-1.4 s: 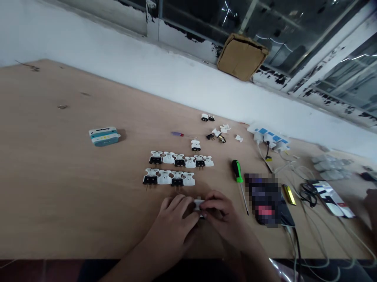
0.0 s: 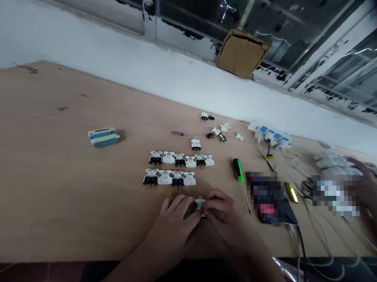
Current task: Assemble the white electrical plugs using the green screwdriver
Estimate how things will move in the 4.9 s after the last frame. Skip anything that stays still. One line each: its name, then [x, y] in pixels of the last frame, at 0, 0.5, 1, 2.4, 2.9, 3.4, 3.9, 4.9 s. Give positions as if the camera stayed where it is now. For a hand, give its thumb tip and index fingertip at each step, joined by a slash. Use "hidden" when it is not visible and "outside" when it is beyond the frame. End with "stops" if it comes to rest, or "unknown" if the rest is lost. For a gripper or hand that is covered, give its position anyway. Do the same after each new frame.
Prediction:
green and black screwdriver: [240, 178] [240, 178] [240, 180] [234, 184] [235, 189] [239, 206] [236, 207] [237, 202]
left hand: [195, 221]/[201, 216] [198, 222]/[203, 215] [197, 221]/[205, 213] [205, 226]/[210, 218] [204, 224]/[211, 216] [203, 225]/[211, 214] [202, 223]/[210, 215] [203, 221]/[209, 215]
right hand: [205, 209]/[201, 216] [235, 176]/[239, 163] [237, 170]/[238, 154] [244, 178]/[260, 161] [255, 186]/[265, 168] [244, 207]/[268, 191] [252, 210]/[270, 202] [263, 206]/[273, 192]

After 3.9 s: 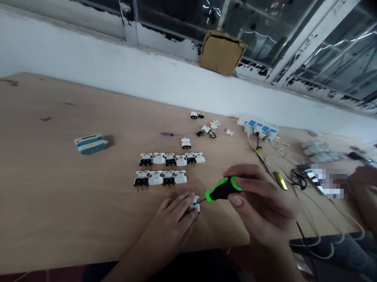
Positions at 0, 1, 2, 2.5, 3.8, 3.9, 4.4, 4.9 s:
green and black screwdriver: [211, 195] [213, 190] [206, 198] [205, 195] [203, 192] [203, 191] [217, 185] [232, 184]
right hand: [229, 198]/[237, 187] [239, 193]/[242, 178] [240, 199]/[240, 188] [234, 197]/[233, 183] [221, 198]/[227, 175] [225, 196]/[226, 172] [225, 194]/[229, 165] [230, 195]/[232, 170]

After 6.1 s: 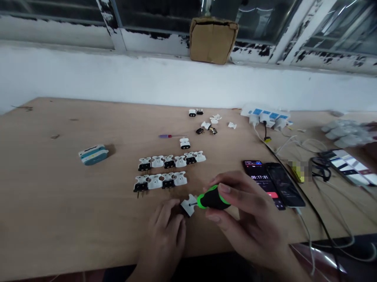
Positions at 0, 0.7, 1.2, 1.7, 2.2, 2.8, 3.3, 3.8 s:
green and black screwdriver: [202, 201] [200, 203] [200, 204] [221, 187] [221, 172] [221, 164] [222, 167] [224, 170]
white two-pin plug: [188, 206] [188, 206] [188, 206] [190, 207] [175, 163] [168, 145] stops
left hand: [179, 217]/[186, 217] [179, 220]/[190, 217] [180, 219]/[189, 223] [188, 217]/[189, 221] [175, 168]/[174, 169] [170, 157]/[169, 158] [173, 184]/[178, 181] [173, 186]/[180, 186]
right hand: [211, 214]/[220, 192] [223, 219]/[216, 196] [222, 218]/[215, 200] [244, 183]/[255, 162] [215, 154]/[217, 152] [214, 155]/[216, 150] [213, 160]/[209, 160] [188, 183]/[182, 182]

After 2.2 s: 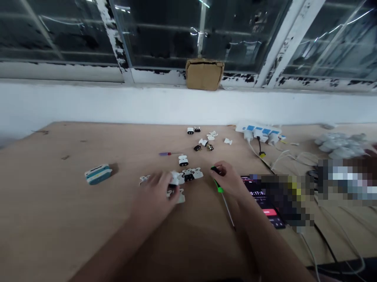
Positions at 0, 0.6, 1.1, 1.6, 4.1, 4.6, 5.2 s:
green and black screwdriver: [219, 188] [220, 180] [220, 183] [221, 187] stops
white two-pin plug: [174, 180] [168, 162] stops
white plug half with black pin insert: [166, 199] [166, 199] hidden hidden [173, 209] stops
left hand: [173, 186]/[172, 187] [170, 175]/[168, 175] [172, 202]/[177, 199] [172, 205]/[179, 204] [175, 220]/[172, 212] unknown
right hand: [212, 170]/[214, 168] [211, 172]/[213, 166] [209, 177]/[206, 176] [186, 201]/[180, 200] [187, 201]/[182, 204] [181, 205]/[182, 207] [184, 204]/[182, 206]

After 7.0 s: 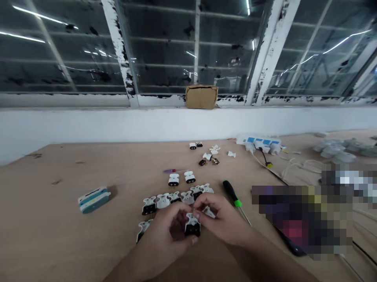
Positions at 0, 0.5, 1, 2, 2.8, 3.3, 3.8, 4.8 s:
white plug half with black pin insert: [192, 225] [191, 225] [188, 221] [188, 229] [185, 220] [183, 217] [187, 218] [196, 218]
white plug cover: [209, 212] [209, 212] [209, 212] [209, 212] [209, 212] [207, 221] [199, 213] [193, 214]
left hand: [196, 236]/[195, 217] [194, 216]/[191, 210] [192, 212]/[188, 210] [197, 219]/[191, 220] [191, 207]/[186, 211] [190, 204]/[184, 207] unknown
right hand: [195, 214]/[193, 214] [208, 204]/[208, 211] unknown

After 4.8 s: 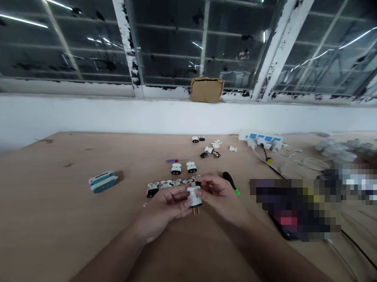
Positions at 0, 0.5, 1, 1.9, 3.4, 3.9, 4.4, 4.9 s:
white plug half with black pin insert: [196, 202] [188, 198] [189, 199] [187, 197] [188, 196] [190, 197] [186, 195] [185, 199]
white plug cover: [194, 195] [188, 192] [188, 195] [188, 193] [189, 192] [191, 193] [186, 190] [182, 195]
left hand: [197, 204]/[195, 188] [193, 198]/[188, 182] [191, 197]/[191, 190] [193, 201]/[192, 186] [193, 204]/[189, 179] [195, 204]/[191, 182] [192, 192]/[184, 180] [189, 195]/[186, 185]
right hand: [195, 192]/[194, 183] [216, 196]/[215, 198] unknown

